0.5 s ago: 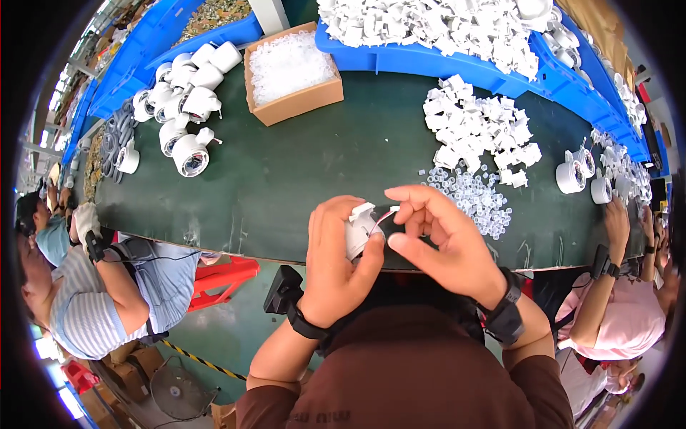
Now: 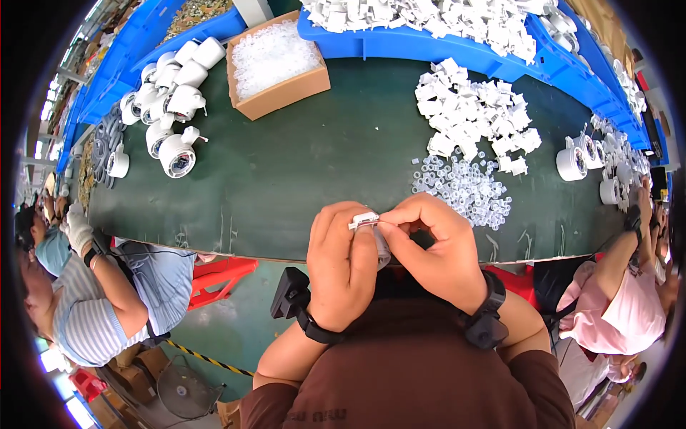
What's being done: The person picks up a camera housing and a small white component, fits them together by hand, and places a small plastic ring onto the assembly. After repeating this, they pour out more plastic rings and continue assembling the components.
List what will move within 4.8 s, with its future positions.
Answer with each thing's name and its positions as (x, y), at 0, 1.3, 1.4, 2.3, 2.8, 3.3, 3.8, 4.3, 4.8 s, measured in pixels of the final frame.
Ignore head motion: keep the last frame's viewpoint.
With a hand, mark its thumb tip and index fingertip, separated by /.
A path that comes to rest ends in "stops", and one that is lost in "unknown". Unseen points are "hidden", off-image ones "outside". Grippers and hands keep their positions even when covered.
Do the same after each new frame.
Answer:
white cylindrical camera housing: (372, 238) (395, 272) (395, 273) (360, 232) (365, 235) (351, 246) (365, 252) (362, 239) (370, 247)
small white plastic component: hidden (415, 227) (414, 229) (372, 225) (374, 229) (355, 225) (363, 229) (369, 223) (380, 234)
small clear plastic ring: hidden hidden hidden hidden hidden hidden hidden (495, 188) (385, 231)
left hand: (365, 234)/(370, 220) (387, 246)/(403, 249) (386, 247)/(401, 249) (361, 237)/(366, 206) (368, 238)/(371, 210) (359, 235)/(359, 212) (360, 238)/(360, 222) (367, 232)/(370, 211) (373, 243)/(379, 222)
right hand: (388, 230)/(387, 225) (423, 243)/(410, 208) (419, 244)/(405, 211) (373, 245)/(376, 218) (375, 246)/(381, 222) (373, 235)/(371, 212) (396, 234)/(391, 223) (502, 194)/(503, 187) (406, 242)/(398, 230)

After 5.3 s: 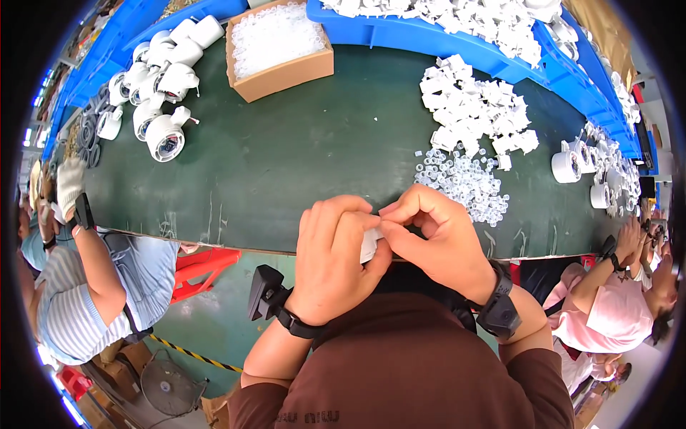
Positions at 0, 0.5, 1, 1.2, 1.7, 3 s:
white cylindrical camera housing: (369, 245) (362, 245) (201, 99) stops
white cylindrical camera housing: (566, 166) (566, 166) (565, 167) (555, 169) (358, 210) (363, 233)
left hand: (375, 237)/(373, 218) (369, 236)/(368, 225) (296, 181)/(267, 141) (325, 212)/(319, 216) (369, 218)/(357, 185) (366, 214)/(364, 213)
right hand: (387, 232)/(380, 224) (389, 224)/(380, 217) (553, 170)/(578, 162) (540, 186)/(564, 163) (383, 240)/(381, 194) (515, 177)/(506, 160)

